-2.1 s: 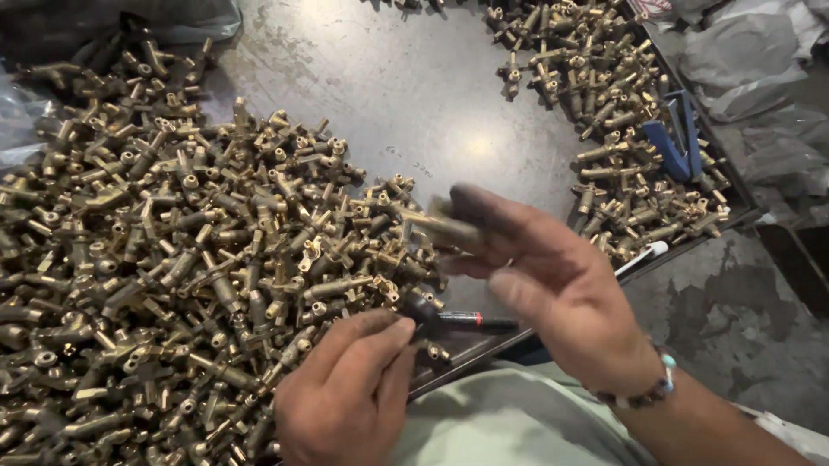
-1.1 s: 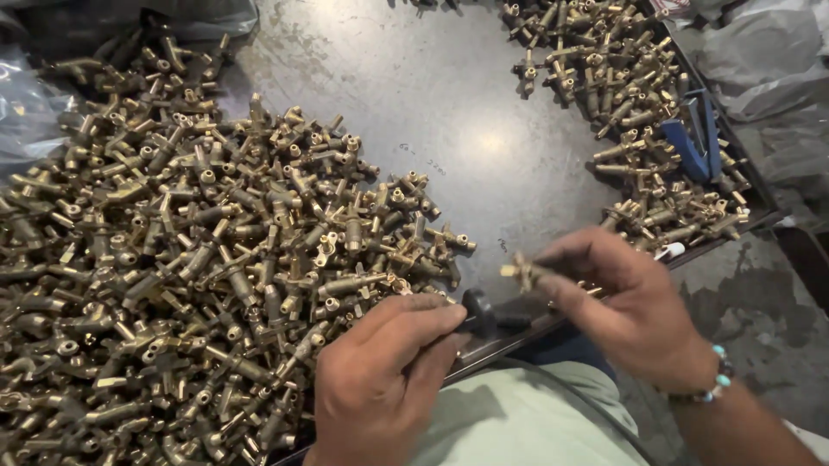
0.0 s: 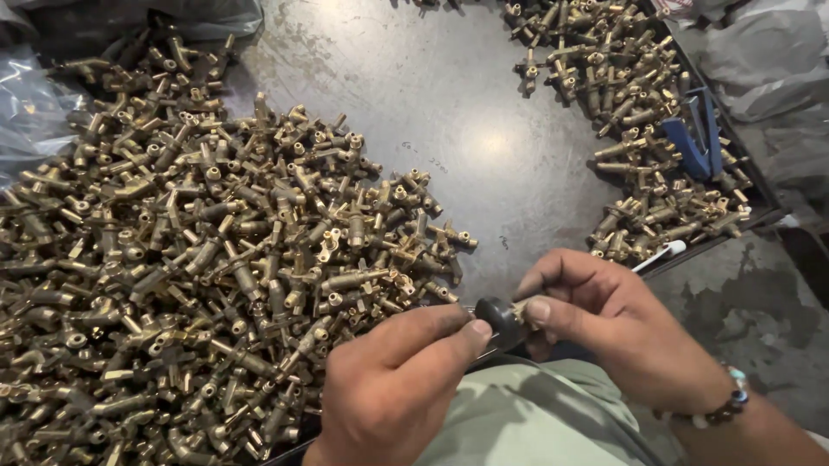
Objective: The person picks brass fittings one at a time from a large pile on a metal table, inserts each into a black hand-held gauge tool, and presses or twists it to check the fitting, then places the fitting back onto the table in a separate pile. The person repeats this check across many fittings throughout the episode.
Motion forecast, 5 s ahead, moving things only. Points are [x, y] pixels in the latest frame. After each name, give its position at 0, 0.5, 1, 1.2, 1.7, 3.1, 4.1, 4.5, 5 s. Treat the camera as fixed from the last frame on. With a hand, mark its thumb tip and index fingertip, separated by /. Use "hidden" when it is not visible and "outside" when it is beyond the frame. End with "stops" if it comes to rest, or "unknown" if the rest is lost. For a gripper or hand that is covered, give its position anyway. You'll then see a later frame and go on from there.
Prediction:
black round gauge tool: [497, 325] [461, 322] [471, 318] [468, 319] [471, 308] [466, 311] [448, 314] [451, 314] [476, 300]
brass fitting: [617, 151] [617, 151] [606, 142] [599, 140] [523, 272] [494, 305] hidden hidden hidden
brass fitting: hidden hidden hidden hidden hidden hidden [592, 198] [595, 183] [509, 291]
left hand: [474, 342]/[475, 327] [445, 343]/[444, 321] [453, 340]/[451, 317] [449, 341]/[447, 318] [452, 333]/[449, 307] [441, 331]/[445, 315] [433, 337]/[434, 314] [437, 337]/[435, 315] [455, 320]/[452, 293]
right hand: [537, 311]/[527, 299] [526, 259]/[531, 175] [604, 171]/[612, 139] [598, 172]/[606, 142] [534, 252]/[542, 262] [505, 294]/[500, 311] [578, 220]/[606, 206] [586, 200]/[615, 192] [533, 303]/[525, 282]

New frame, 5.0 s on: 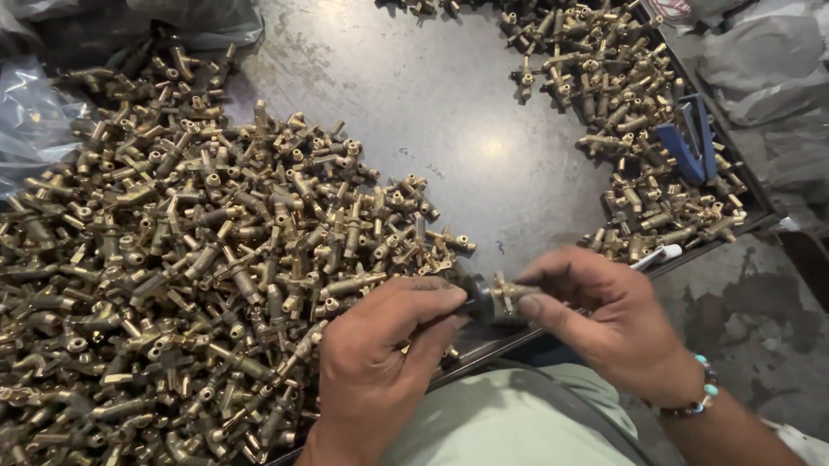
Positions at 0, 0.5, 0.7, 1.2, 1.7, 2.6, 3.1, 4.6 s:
black round gauge tool: [475, 300] [465, 318] [466, 312] [445, 305] [453, 310] [468, 315] [462, 299] [398, 291]
brass fitting: [509, 293] [491, 313] [492, 310] [517, 252] hidden hidden hidden hidden
brass fitting: hidden hidden hidden hidden hidden [520, 248] [508, 268] [509, 224]
left hand: [455, 321]/[452, 293] [447, 320]/[451, 308] [450, 321]/[453, 305] [432, 323]/[426, 309] [441, 333]/[437, 310] [451, 337]/[449, 313] [446, 323]/[438, 300] [396, 313]/[382, 295]
right hand: [533, 304]/[525, 283] [513, 327]/[511, 312] [511, 326]/[514, 312] [547, 264]/[522, 247] [563, 294]/[563, 267] [505, 275]/[531, 239] [530, 268]/[531, 254] [526, 241]/[508, 223]

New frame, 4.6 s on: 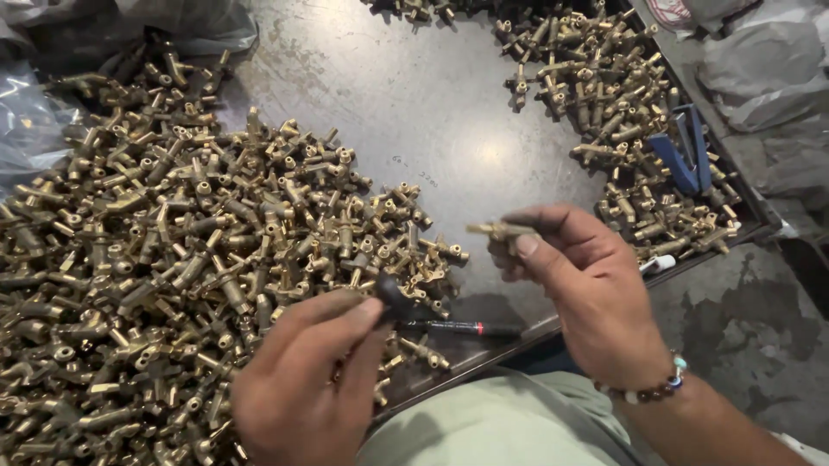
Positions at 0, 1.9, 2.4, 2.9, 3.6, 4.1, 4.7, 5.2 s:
black round gauge tool: [391, 300] hidden hidden [460, 325] [465, 318] [476, 322] [475, 278] [463, 311]
handful of brass fittings: [557, 78] [556, 49] [549, 44] [549, 170] [579, 199] stops
brass fitting: hidden [515, 42] [515, 42] [515, 42] [471, 150] hidden hidden hidden
brass fitting: hidden hidden hidden hidden hidden [523, 188] [494, 270] [492, 310]
brass fitting: [519, 85] [519, 85] [519, 85] [500, 178] [503, 201] stops
right hand: [521, 251]/[504, 232] [519, 75]/outside [521, 68]/[542, 28] [527, 202]/[529, 174] [480, 163]/[461, 145] [530, 208]/[518, 179] [521, 265]/[500, 266] [503, 319]/[495, 293]

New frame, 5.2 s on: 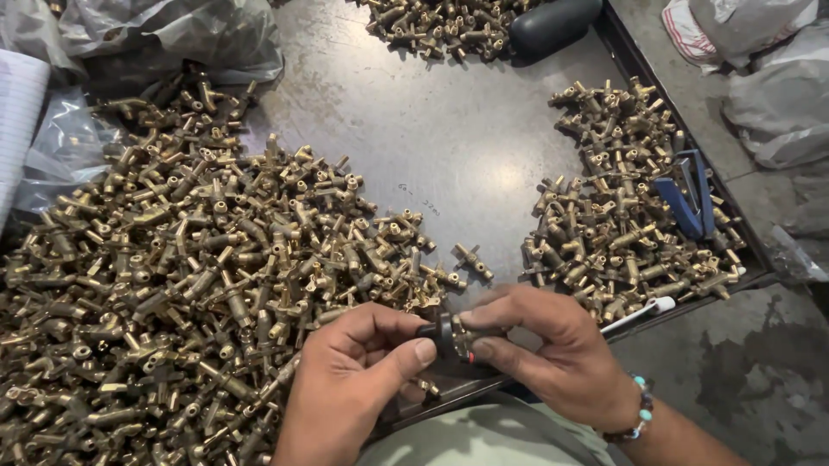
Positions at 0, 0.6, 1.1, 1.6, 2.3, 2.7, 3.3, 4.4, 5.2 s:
black round gauge tool: [442, 335] [350, 300] [403, 330] [437, 326] [442, 324] [451, 334] [436, 333] [431, 330] [452, 339]
brass fitting: [465, 337] [412, 275] hidden hidden hidden hidden hidden hidden hidden
brass fitting: [471, 260] [474, 262] [476, 263] [481, 309] [483, 305] [477, 330] [501, 307] hidden hidden
brass fitting: hidden hidden hidden hidden hidden hidden hidden [498, 289] [486, 332]
left hand: [424, 349]/[424, 333] [338, 322]/[322, 304] [389, 348]/[380, 332] [419, 343]/[418, 324] [424, 344]/[421, 323] [432, 351]/[431, 333] [422, 345]/[421, 334] [417, 350]/[411, 331] [428, 360]/[428, 332]
right hand: [475, 346]/[470, 320] [461, 300]/[447, 249] [487, 281]/[490, 264] [501, 298]/[483, 289] [505, 291]/[485, 302] [490, 335]/[474, 316] [515, 305]/[513, 335] [486, 301]/[505, 273] [512, 346]/[505, 322]

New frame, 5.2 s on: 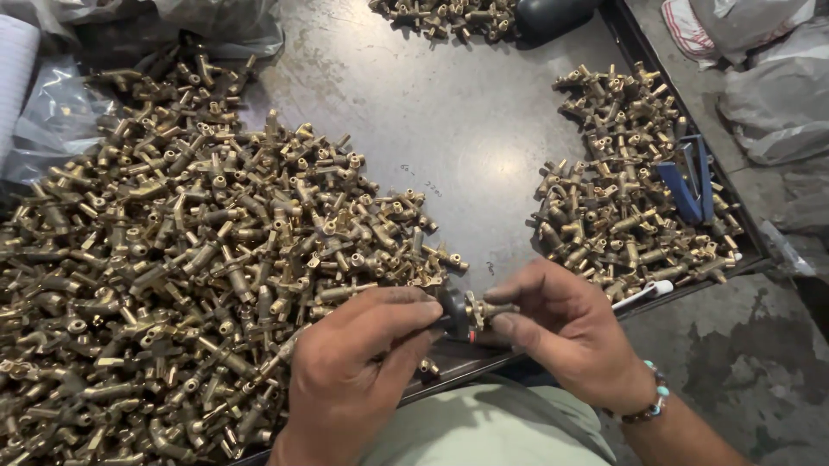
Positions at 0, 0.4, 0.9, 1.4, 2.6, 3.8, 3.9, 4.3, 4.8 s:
black round gauge tool: [452, 313] [461, 330] [456, 324] [429, 316] [453, 306] [445, 308] [453, 307] [463, 328] [455, 331]
brass fitting: [484, 311] [484, 326] [488, 320] [376, 242] hidden hidden hidden hidden hidden
brass fitting: hidden hidden hidden hidden [487, 293] [480, 305] [484, 307] [490, 315] [484, 321]
left hand: [427, 335]/[429, 306] [443, 351]/[438, 321] [439, 345]/[436, 312] [410, 352]/[414, 327] [433, 324]/[435, 302] [432, 327]/[431, 299] [435, 328]/[434, 302] [441, 351]/[441, 326] [432, 346]/[433, 326]
right hand: [510, 324]/[503, 301] [499, 335]/[500, 318] [494, 332]/[491, 310] [445, 315]/[427, 230] [511, 269]/[499, 289] [487, 320]/[476, 299] [490, 315]/[475, 309] [496, 318]/[480, 328] [490, 331]/[475, 318]

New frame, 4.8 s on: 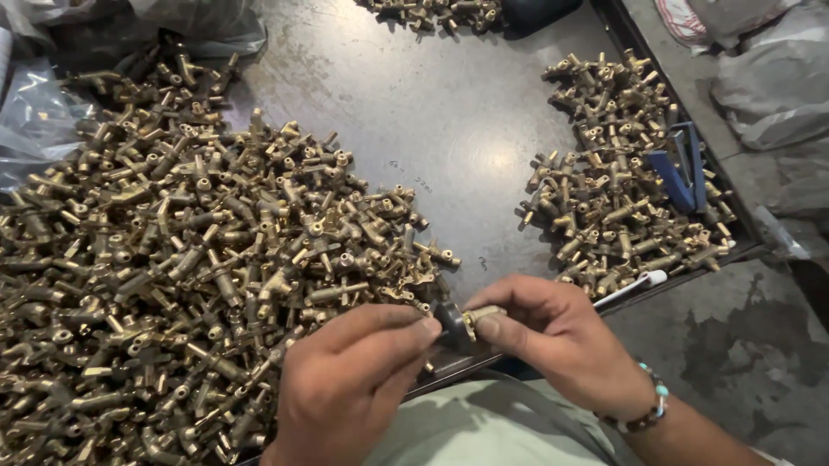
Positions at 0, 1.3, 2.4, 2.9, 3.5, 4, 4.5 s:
black round gauge tool: [449, 329] [425, 328] [448, 341] [444, 309] [455, 316] [458, 329] [361, 295]
brass fitting: [481, 317] [500, 279] hidden hidden hidden hidden hidden
brass fitting: hidden hidden [535, 204] [489, 268] [482, 319] [488, 325] hidden
left hand: [427, 345]/[427, 325] [414, 351]/[405, 329] [431, 360]/[425, 339] [431, 329]/[424, 304] [434, 335]/[432, 306] [438, 345]/[431, 321] [351, 318]/[337, 300]
right hand: [486, 327]/[471, 315] [497, 288]/[496, 271] [548, 213]/[533, 201] [498, 283]/[501, 259] [503, 328]/[494, 308] [490, 335]/[487, 314] [489, 286]/[474, 222]

